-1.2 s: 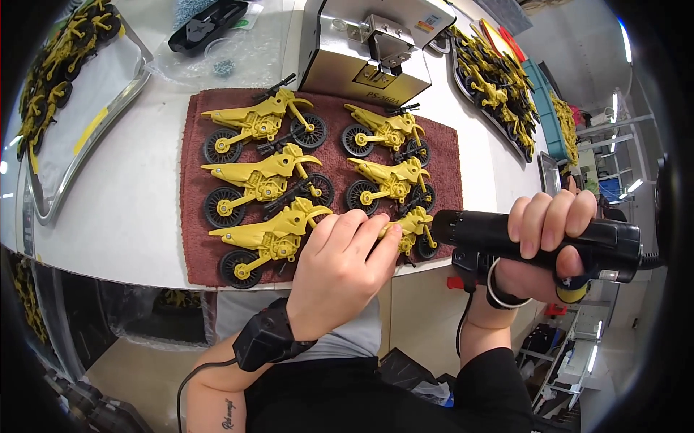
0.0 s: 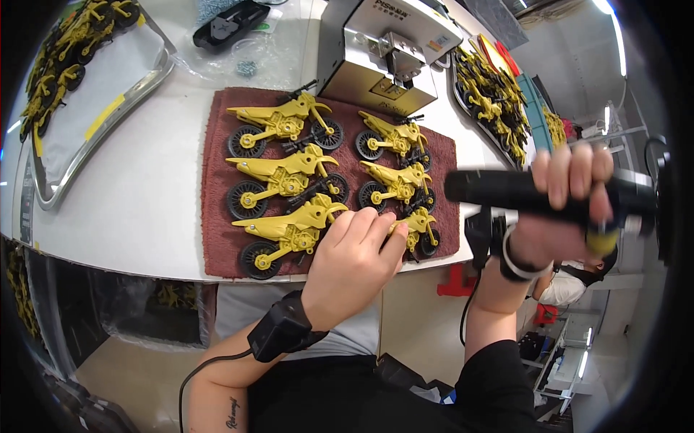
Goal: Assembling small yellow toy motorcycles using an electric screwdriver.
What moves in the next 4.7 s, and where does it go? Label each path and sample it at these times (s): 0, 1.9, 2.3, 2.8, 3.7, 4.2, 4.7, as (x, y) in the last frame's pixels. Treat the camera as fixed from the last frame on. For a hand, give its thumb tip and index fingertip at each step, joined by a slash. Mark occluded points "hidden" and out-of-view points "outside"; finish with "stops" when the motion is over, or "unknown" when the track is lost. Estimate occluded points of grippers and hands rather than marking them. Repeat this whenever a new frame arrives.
black electric screwdriver: (548, 194) (517, 54) (505, 38) (508, 275) (550, 237) (507, 44) (505, 220)
left hand: (390, 252)/(395, 228) (409, 248)/(421, 217) (416, 251)/(428, 219) (418, 252)/(426, 218) (420, 256)/(429, 219) (418, 252)/(427, 220) (418, 256)/(421, 221)
right hand: (600, 201)/(593, 177) (605, 46)/(576, 22) (565, 19)/(537, 6) (562, 310)/(578, 272) (624, 286)/(630, 251) (564, 26)/(544, 17) (574, 241)/(579, 203)

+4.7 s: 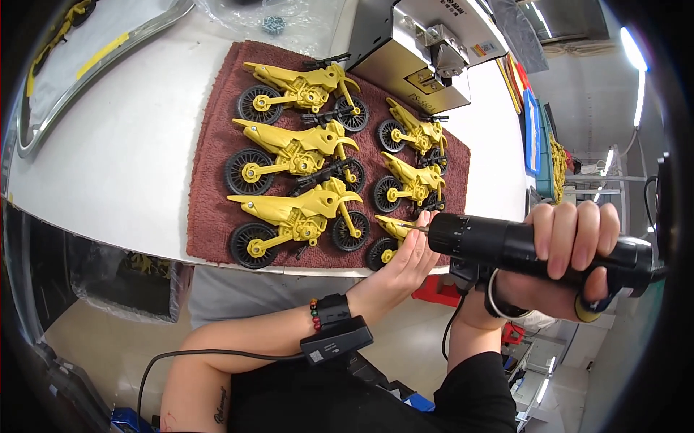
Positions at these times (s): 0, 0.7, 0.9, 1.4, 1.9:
black electric screwdriver: (537, 249) (530, 255) (542, 277) (496, 266) (479, 261)
left hand: (420, 263)/(431, 227) (414, 262)/(437, 227) (409, 253)/(428, 219) (385, 239)/(405, 156) (382, 235)/(405, 163)
right hand: (598, 283)/(605, 248) (561, 301)/(579, 250) (589, 334)/(604, 286) (525, 270)/(528, 255) (509, 267)/(506, 258)

